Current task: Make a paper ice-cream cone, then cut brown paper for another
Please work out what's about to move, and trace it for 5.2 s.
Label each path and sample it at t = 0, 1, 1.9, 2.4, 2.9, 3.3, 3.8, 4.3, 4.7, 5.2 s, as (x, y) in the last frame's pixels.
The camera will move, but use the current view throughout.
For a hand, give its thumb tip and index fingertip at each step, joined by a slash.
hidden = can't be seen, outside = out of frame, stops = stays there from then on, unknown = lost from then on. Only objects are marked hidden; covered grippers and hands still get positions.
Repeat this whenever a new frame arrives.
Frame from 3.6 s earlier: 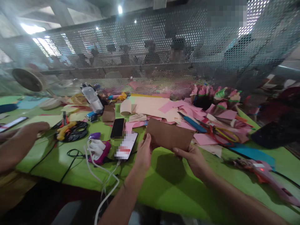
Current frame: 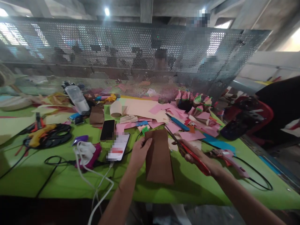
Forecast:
brown paper sheet: (159, 156) (159, 159) (158, 161) (158, 160) (158, 158) (159, 158) (158, 152) (154, 143) (153, 142) (161, 142)
red-handled scissors: hidden (186, 152) (191, 153) (193, 154) (189, 153) (186, 151) (186, 143) (180, 144) (178, 145) (190, 141)
left hand: (153, 139)/(154, 140) (153, 140)/(156, 140) (154, 141)/(157, 142) (154, 141)/(156, 143) (153, 139)/(154, 141) (153, 140)/(155, 139) (149, 137)/(150, 140) (143, 134)/(145, 133) (145, 134)/(144, 133) (151, 138)/(144, 131)

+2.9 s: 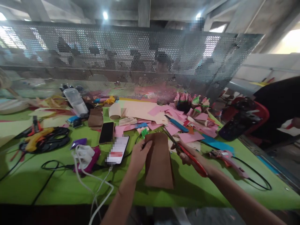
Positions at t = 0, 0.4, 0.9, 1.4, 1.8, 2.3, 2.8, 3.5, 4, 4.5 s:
brown paper sheet: (158, 160) (159, 161) (159, 154) (154, 145) (153, 144) (161, 144) (159, 137) (148, 132) (148, 133) (151, 133)
red-handled scissors: (190, 154) (186, 153) (186, 145) (180, 146) (178, 146) (188, 142) (192, 137) (183, 152) (182, 154) (189, 159)
left hand: (153, 141)/(154, 143) (153, 142)/(155, 141) (149, 139)/(150, 142) (143, 136)/(145, 135) (145, 136)/(143, 135) (150, 140)/(144, 133) (169, 146)/(163, 143) (158, 137)/(155, 137) (159, 139)/(155, 137) (160, 139)/(156, 138)

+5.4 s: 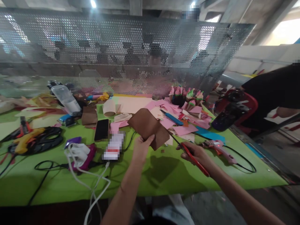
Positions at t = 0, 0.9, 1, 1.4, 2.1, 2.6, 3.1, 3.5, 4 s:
brown paper sheet: (149, 128) (153, 130) (153, 131) (153, 130) (154, 132) (154, 132) (161, 137) (165, 141) (166, 147)
red-handled scissors: (187, 152) (186, 152) (186, 152) (186, 152) (185, 151) (186, 144) (182, 128) (185, 126) (185, 127)
left hand: (156, 135)/(153, 134) (160, 138)/(156, 136) (161, 138)/(157, 135) (160, 139)/(157, 136) (161, 139)/(159, 137) (161, 139)/(158, 136) (167, 147)/(163, 145) (168, 151)/(165, 148) (163, 140)/(163, 139)
right hand: (178, 154)/(177, 151) (177, 154)/(178, 152) (177, 153)/(178, 151) (175, 151)/(175, 151) (174, 151)/(176, 152) (176, 144)/(175, 142) (172, 132)/(176, 124) (175, 130)/(179, 122) (173, 133)/(178, 124)

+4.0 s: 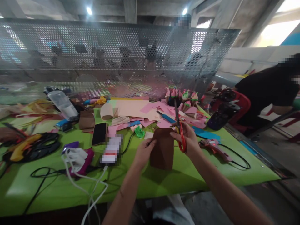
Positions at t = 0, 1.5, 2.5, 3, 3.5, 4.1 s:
brown paper sheet: (163, 148) (160, 141) (160, 136) (160, 134) (161, 140) (165, 147)
left hand: (160, 141)/(160, 140) (157, 140)/(146, 127) unknown
right hand: (169, 134)/(173, 125) (162, 138)/(161, 137) (168, 130)/(168, 128) (168, 134)/(167, 128) (174, 133)/(172, 133) (175, 136)/(173, 138)

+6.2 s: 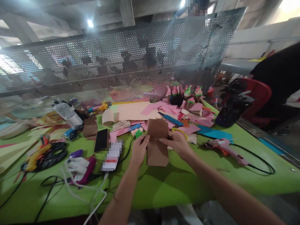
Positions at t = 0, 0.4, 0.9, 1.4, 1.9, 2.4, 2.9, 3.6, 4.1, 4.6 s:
brown paper sheet: (158, 142) (160, 147) (158, 150) (156, 152) (156, 159) (158, 160) (155, 151) (156, 140) (159, 137) (160, 136)
left hand: (151, 136)/(152, 139) (155, 138)/(156, 141) (154, 137)/(154, 140) (151, 137)/(152, 139) (156, 144)/(160, 144) (158, 144)/(161, 145) (150, 137)/(150, 139) (154, 138)/(153, 139) (155, 137)/(155, 138) (152, 136)/(153, 140)
right hand: (159, 139)/(159, 138) (163, 133)/(165, 136) (162, 135)/(162, 138) (160, 138)/(161, 139) (159, 139)/(162, 139) (160, 138)/(162, 140) (158, 140)/(159, 138) (159, 140)/(159, 141) (161, 136)/(166, 141) (161, 135)/(166, 141)

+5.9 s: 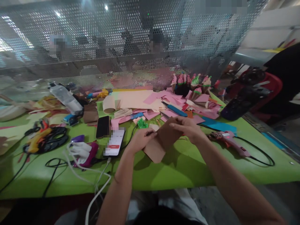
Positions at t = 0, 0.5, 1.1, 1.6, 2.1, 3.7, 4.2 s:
brown paper sheet: (163, 139) (172, 132) (164, 144) (159, 141) (151, 136) stops
left hand: (157, 133)/(156, 139) (157, 136)/(154, 140) (164, 133)/(163, 135) (160, 130)/(158, 130) (150, 124)/(148, 123) stops
right hand: (171, 122)/(171, 121) (178, 117)/(180, 117) (165, 129)/(170, 130) (167, 123)/(169, 129) (179, 129)/(175, 125) (170, 129)/(164, 124) (165, 131)/(162, 127)

